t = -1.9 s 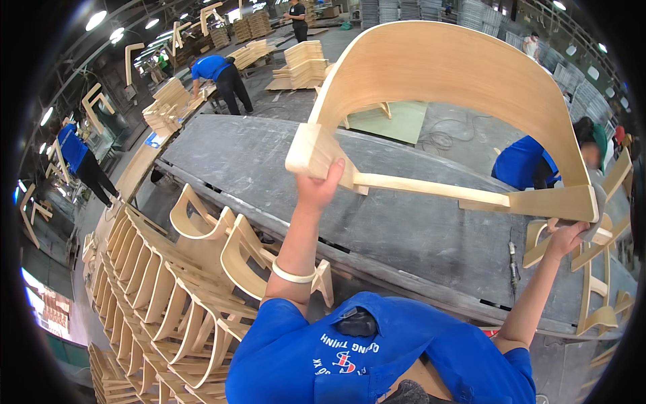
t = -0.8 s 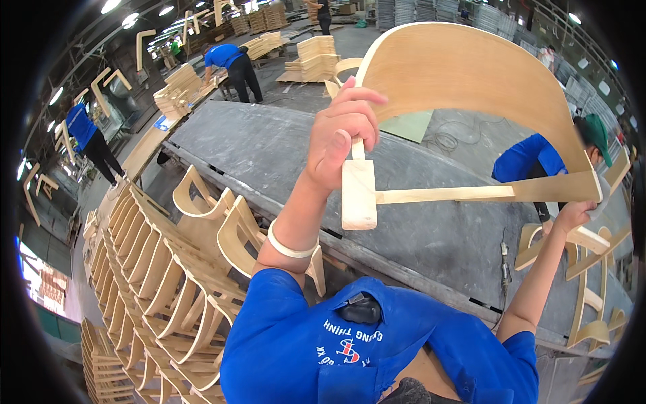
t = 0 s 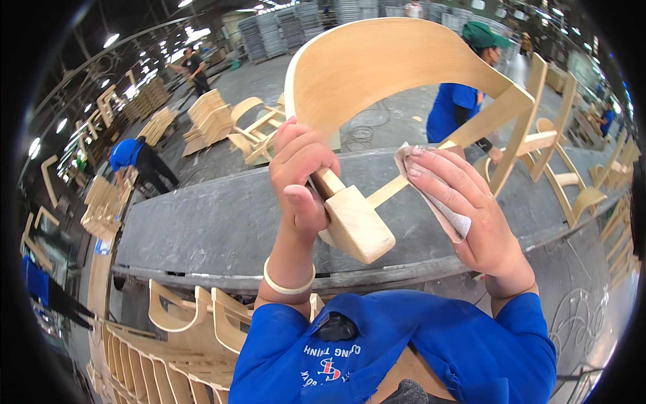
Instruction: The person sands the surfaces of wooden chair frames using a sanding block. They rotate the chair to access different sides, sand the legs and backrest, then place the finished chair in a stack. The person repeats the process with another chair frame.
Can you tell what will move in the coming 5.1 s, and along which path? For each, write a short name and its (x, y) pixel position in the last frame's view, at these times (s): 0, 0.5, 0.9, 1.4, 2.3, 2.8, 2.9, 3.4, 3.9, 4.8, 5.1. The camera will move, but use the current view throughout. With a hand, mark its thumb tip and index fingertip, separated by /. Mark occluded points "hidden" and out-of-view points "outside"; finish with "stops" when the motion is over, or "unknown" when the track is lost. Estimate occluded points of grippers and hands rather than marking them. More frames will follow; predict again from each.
wooden chair frame with curved backrest: (396, 186) (431, 176) (411, 164) (411, 163) (404, 167) (398, 164) (397, 162) (397, 160) (399, 159) (388, 155) (377, 156)
folded gray sandpaper: (434, 197) (320, 182) (300, 148) (298, 156) (264, 131) (285, 143) (285, 153) (260, 135) (266, 147) (249, 138) (275, 146)
left hand: (287, 190)/(329, 175) (248, 151)/(281, 152) (233, 118)/(255, 113) (251, 117)/(259, 108) (267, 133)/(256, 117) (257, 136)/(247, 100) (266, 131)/(245, 100) (271, 131)/(244, 109) (229, 113)/(247, 122) (219, 106)/(237, 105) (229, 101)/(251, 107)
right hand: (444, 215)/(411, 167) (320, 237)/(289, 195) (286, 201)/(264, 160) (277, 203)/(271, 176) (268, 198)/(244, 172) (266, 193)/(244, 170) (265, 195)/(245, 170) (251, 197)/(239, 172) (257, 186)/(241, 161) (260, 188)/(231, 160) (271, 191)/(248, 163)

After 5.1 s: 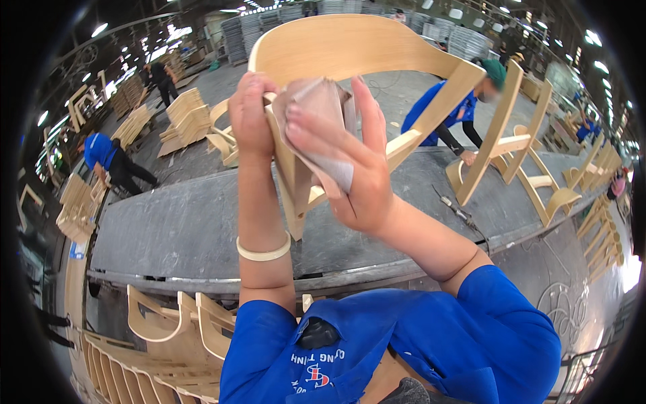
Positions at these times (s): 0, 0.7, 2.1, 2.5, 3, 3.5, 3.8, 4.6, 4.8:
wooden chair frame with curved backrest: (399, 148) (380, 157) (448, 141) (461, 130) (479, 140) (450, 121) (426, 109) (406, 98) (404, 97)
folded gray sandpaper: (321, 126) (316, 136) (431, 185) (476, 149) (522, 138) (487, 159) (463, 131) (460, 106) (458, 100)
left hand: (254, 81)/(274, 91) (252, 84)/(272, 101) (456, 66)/(444, 47) (477, 82)/(482, 47) (509, 80)/(490, 60) (487, 38)/(470, 30) (446, 6)/(424, 1) outside outside
right hand: (307, 173)/(292, 140) (303, 173)/(294, 146) (452, 174)/(431, 169) (507, 141)/(487, 135) (531, 137)/(535, 126) (487, 149)/(480, 148) (446, 135)/(444, 127) (427, 123)/(419, 124) (423, 121)/(421, 126)

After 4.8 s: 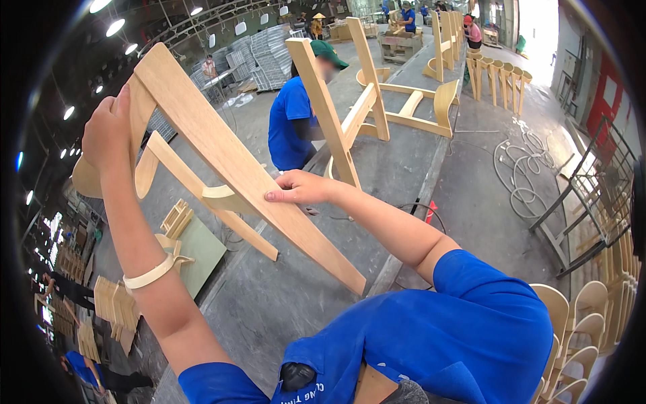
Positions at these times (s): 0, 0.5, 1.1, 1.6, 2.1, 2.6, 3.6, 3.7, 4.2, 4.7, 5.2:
wooden chair frame with curved backrest: (226, 198) (220, 193) (216, 193) (218, 202) (192, 195) (192, 184) (180, 201) (179, 201) (210, 224) (252, 226) (253, 221)
folded gray sandpaper: (281, 136) (264, 123) (268, 118) (288, 164) (251, 197) (240, 202) (235, 207) (234, 208) (273, 255) (301, 257) (304, 252)
left hand: (125, 86)/(117, 107) (132, 79)/(125, 98) (137, 78)/(132, 93) (122, 100)/(114, 116) (214, 208)/(186, 193) (210, 218)/(208, 211) (210, 232)/(209, 227) (211, 232)/(210, 226) (163, 249)/(168, 247) (189, 209)/(182, 208) (203, 222)/(189, 217)
right hand: (265, 199)/(270, 196) (249, 168)/(257, 128) (259, 158)/(260, 124) (275, 198)/(282, 169) (234, 216)/(240, 217) (223, 224)/(233, 224) (222, 230)/(233, 230) (223, 231)/(233, 231) (282, 251)/(279, 246) (326, 248)/(315, 238) (333, 241)/(322, 231)

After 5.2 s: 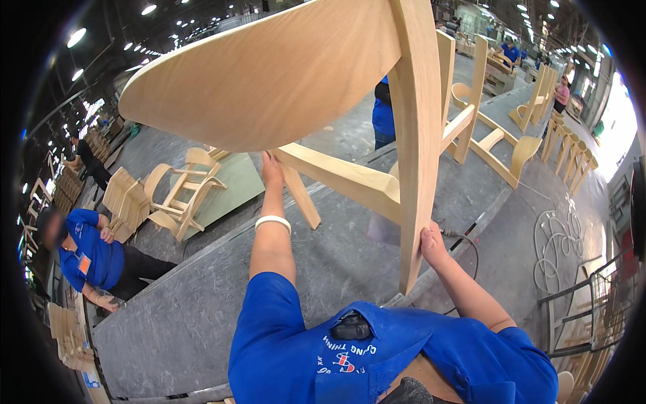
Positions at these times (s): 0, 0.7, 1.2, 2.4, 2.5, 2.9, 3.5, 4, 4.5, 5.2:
wooden chair frame with curved backrest: (338, 177) (291, 152) (343, 181) (282, 142) (281, 132) (261, 139) (270, 135) (281, 140) (289, 151) (276, 165)
folded gray sandpaper: (386, 228) (379, 231) (363, 232) (348, 146) hidden hidden hidden hidden (329, 160) hidden
wooden chair frame with curved backrest: hidden hidden hidden (298, 391) (298, 391) (297, 392) outside outside (160, 351) (140, 297)
left hand: (273, 156)/(260, 145) (295, 215)/(265, 160) (333, 203)/(259, 180) outside outside outside outside outside unknown
right hand: (423, 230)/(407, 216) (364, 260)/(362, 247) (371, 261)/(362, 240) (361, 128)/(362, 122) (362, 110)/(362, 106) (354, 101)/(352, 91) (340, 104)/(339, 96) (327, 122)/(331, 114) (333, 149)/(338, 136) (336, 192)/(348, 172)

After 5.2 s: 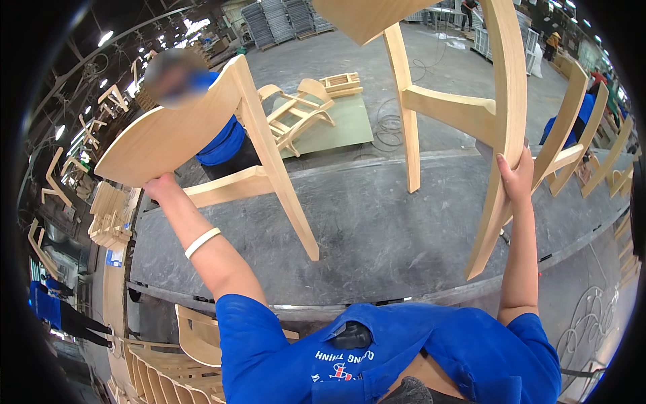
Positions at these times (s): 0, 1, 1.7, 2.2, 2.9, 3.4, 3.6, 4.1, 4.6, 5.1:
wooden chair frame with curved backrest: (451, 109) (442, 182) (420, 221) (424, 223) (424, 222) (427, 222) (424, 222) (416, 224) (392, 241) (391, 245)
folded gray sandpaper: hidden (414, 234) (395, 280) (403, 293) (413, 320) (416, 312) (410, 322) (411, 314) (418, 297) (429, 313)
wooden chair frame with curved backrest: (227, 188) (285, 213) (285, 213) (285, 213) (285, 213) hidden hidden hidden hidden hidden
left hand: (146, 168)/(149, 161) (379, 154)/(320, 119) (404, 377)/(326, 266) (440, 397)/(398, 274) (447, 392)/(398, 277) (460, 388)/(420, 275) (464, 389)/(420, 272) (466, 391)/(419, 275) (370, 345)/(399, 344) (468, 366)/(392, 283)
right hand: (497, 155)/(508, 144) (403, 268)/(414, 246) (399, 300)/(403, 292) (411, 308)/(414, 295) (415, 321)/(407, 311) (416, 313)/(406, 306) (415, 317)/(406, 312) (414, 315)/(406, 310) (422, 305)/(416, 297) (432, 322)/(409, 306)

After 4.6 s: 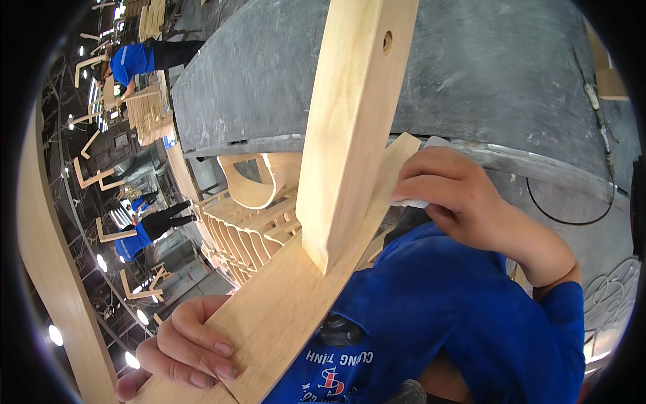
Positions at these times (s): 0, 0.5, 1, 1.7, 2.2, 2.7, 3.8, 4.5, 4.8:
wooden chair frame with curved backrest: (363, 71) (356, 82) (341, 88) (330, 100) (332, 91) (338, 81) (340, 75) (325, 77) (326, 79)
folded gray sandpaper: (416, 192) (390, 267) (397, 221) (375, 157) (362, 162) (383, 158) (389, 173) (391, 171) (370, 173)
left hand: (131, 385)/(185, 381) outside/(114, 366) outside/(104, 350) outside/(97, 340) outside/(100, 340) outside/(100, 345) outside/(122, 386) outside/(114, 374) outside/(99, 355)
right hand: (424, 206)/(405, 198) (403, 270)/(332, 257) (406, 229)/(348, 218) (359, 239)/(343, 230) (335, 252)/(325, 242) (358, 237)/(344, 223) (359, 259)/(352, 242) (342, 268)/(323, 253) (325, 276)/(304, 259)

